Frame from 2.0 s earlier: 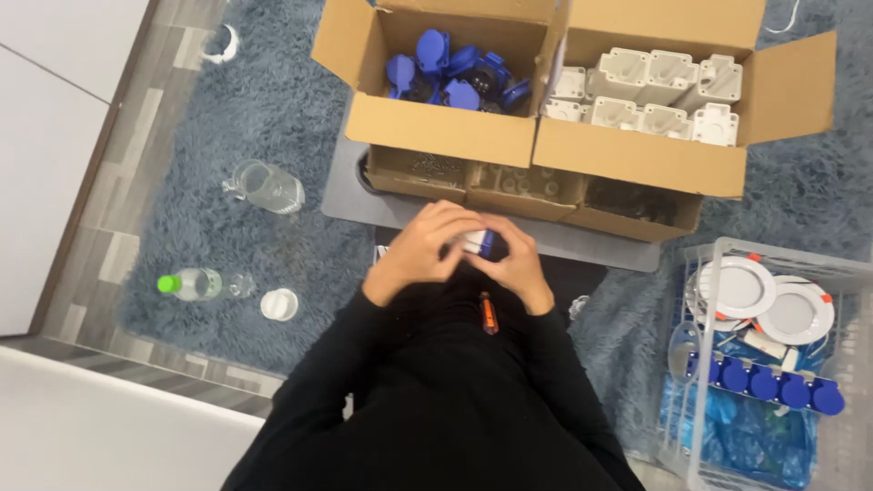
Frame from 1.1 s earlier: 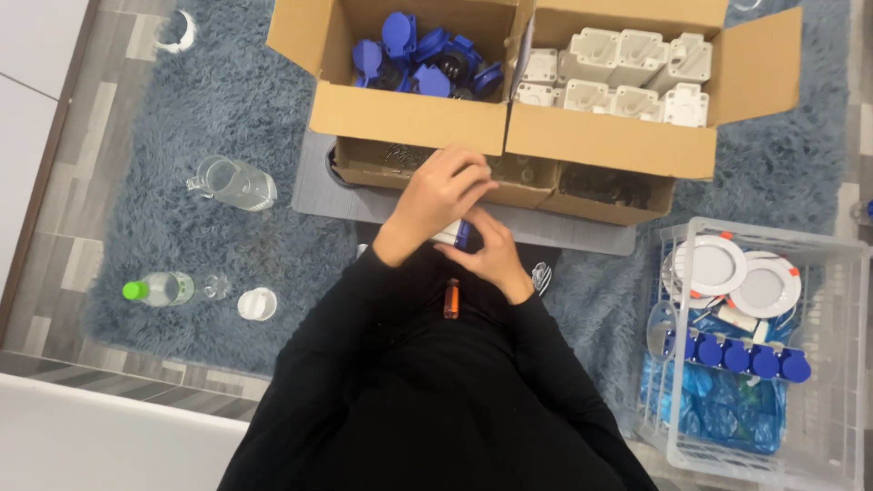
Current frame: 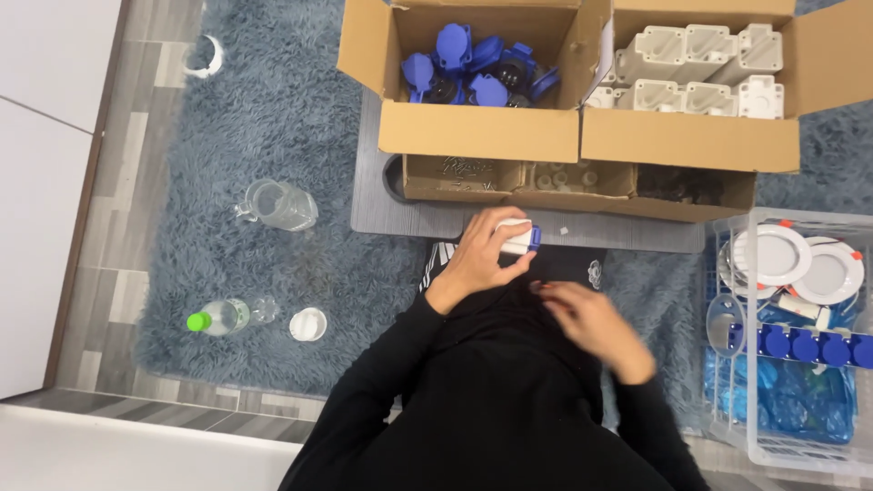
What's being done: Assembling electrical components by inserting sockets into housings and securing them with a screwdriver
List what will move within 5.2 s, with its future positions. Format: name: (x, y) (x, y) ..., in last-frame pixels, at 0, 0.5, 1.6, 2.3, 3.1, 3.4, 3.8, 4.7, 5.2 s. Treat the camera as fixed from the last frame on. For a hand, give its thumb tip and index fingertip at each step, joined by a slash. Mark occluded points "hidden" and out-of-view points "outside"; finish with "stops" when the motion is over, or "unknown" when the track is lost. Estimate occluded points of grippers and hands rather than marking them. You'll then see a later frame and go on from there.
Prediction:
orange-handled screwdriver: (582, 292) (639, 276) (622, 269) stops
right hand: (547, 305)/(537, 296) (713, 287)/(706, 280) (679, 269)/(667, 271) (657, 272)/(649, 281) (653, 288)/(659, 273) (656, 271)/(650, 269) (669, 267)/(649, 260) (657, 280)/(661, 268) (656, 274)/(653, 267)

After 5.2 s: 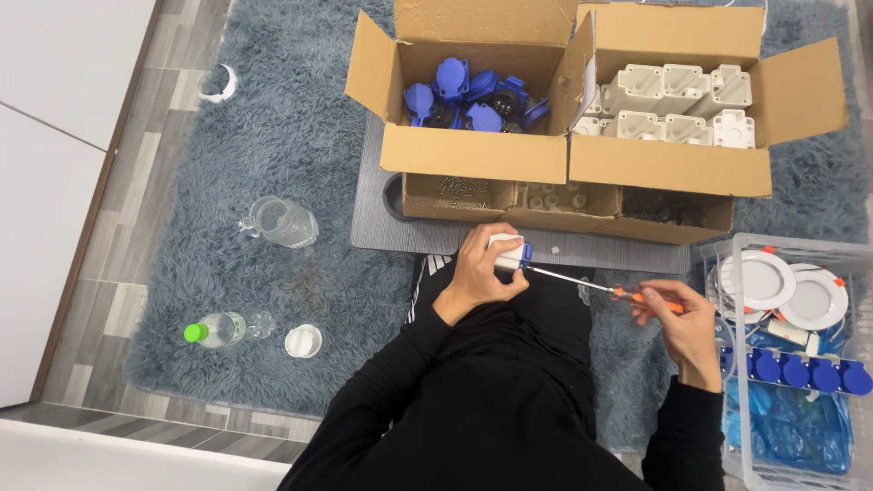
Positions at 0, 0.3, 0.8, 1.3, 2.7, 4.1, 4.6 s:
orange-handled screwdriver: (606, 289) (606, 285) (608, 282) (612, 281) (616, 282) (631, 281) (620, 276)
left hand: (520, 268)/(517, 242) (520, 269)/(517, 242) (520, 268)/(518, 241) (521, 268)/(520, 242) (531, 269)/(522, 239) (485, 192)/(485, 188) (528, 277)/(526, 232)
right hand: (643, 291)/(641, 285) (646, 292)/(640, 280) (643, 304)/(647, 285) (647, 299)/(653, 283) (651, 303)/(653, 290) (670, 303)/(674, 293) (666, 301)/(666, 285)

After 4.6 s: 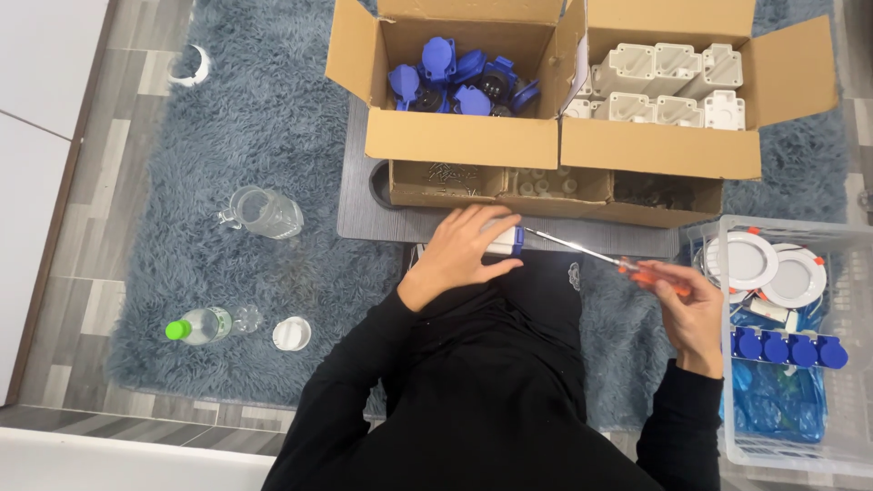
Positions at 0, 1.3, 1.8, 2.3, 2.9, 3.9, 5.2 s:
orange-handled screwdriver: (611, 261) (607, 270) (605, 271) (606, 270) (600, 275) stops
left hand: (520, 264)/(516, 218) (518, 253)/(518, 246) (520, 255)/(517, 245) (520, 254)/(518, 244) (519, 254)/(519, 245) (519, 251)/(521, 237) (519, 252)/(521, 238)
right hand: (656, 285)/(656, 269) (659, 276)/(653, 271) (656, 274)/(648, 270) (658, 275)/(651, 271) (644, 271)/(627, 285) (635, 286)/(640, 267) (637, 272)/(633, 267)

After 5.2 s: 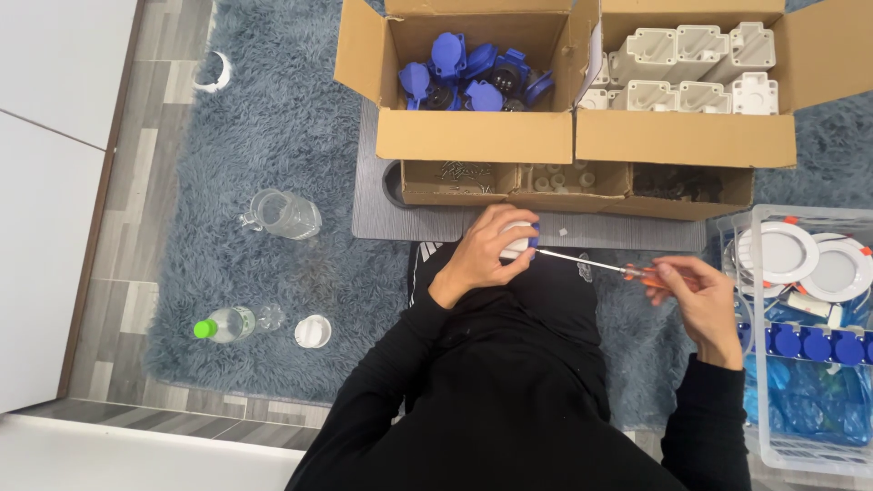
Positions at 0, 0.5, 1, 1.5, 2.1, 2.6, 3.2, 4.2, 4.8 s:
orange-handled screwdriver: (618, 269) (618, 269) (619, 266) (621, 265) (628, 267) (640, 263) (634, 256) (633, 267) (628, 267)
left hand: (533, 250)/(534, 236) (531, 252)/(534, 236) (526, 250)/(532, 235) (528, 250)/(532, 235) (536, 247)/(541, 232) (516, 221)/(515, 213) (532, 258)/(528, 218) (535, 253)/(531, 243) (533, 252)/(534, 242)
right hand: (659, 267)/(654, 262) (666, 260)/(652, 266) (664, 260)/(649, 263) (655, 288)/(664, 277) (670, 276)/(670, 265) (683, 274)/(683, 261) (672, 281)/(677, 261) (681, 281)/(678, 269) (675, 278)/(670, 268)

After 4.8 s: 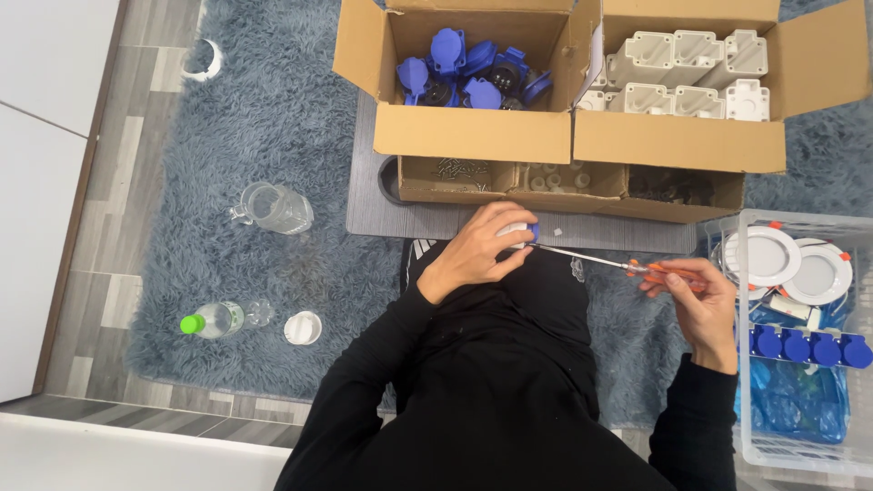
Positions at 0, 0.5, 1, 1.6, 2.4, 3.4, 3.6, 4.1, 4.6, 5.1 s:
right hand: (667, 278)/(663, 268) (667, 271)/(656, 272) (650, 287)/(657, 271) (651, 284)/(661, 270) (663, 259)/(645, 261) (651, 277)/(657, 262) (655, 263)/(651, 262) (657, 266)/(647, 264) (649, 277)/(647, 260) (651, 282)/(655, 269)

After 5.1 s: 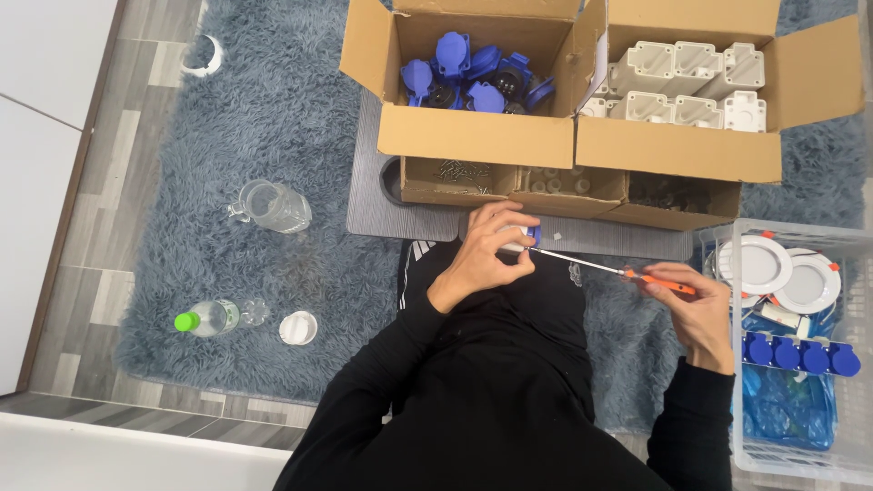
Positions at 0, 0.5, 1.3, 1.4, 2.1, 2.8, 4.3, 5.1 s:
orange-handled screwdriver: (617, 271) (618, 272) (618, 272) (617, 274) (622, 271) (626, 270) (633, 258) (627, 268)
left hand: (525, 252)/(528, 248) (525, 252)/(528, 249) (525, 253)/(528, 249) (526, 252)/(528, 249) (527, 251)/(530, 249) (530, 250)/(530, 248) (528, 252)/(514, 230) (519, 263)/(531, 247)
right hand: (647, 289)/(652, 276) (651, 277)/(650, 269) (662, 267)/(644, 267) (653, 274)/(649, 269) (657, 288)/(663, 279) (661, 288)/(670, 282) (669, 290)/(682, 275) (684, 276)/(685, 272)

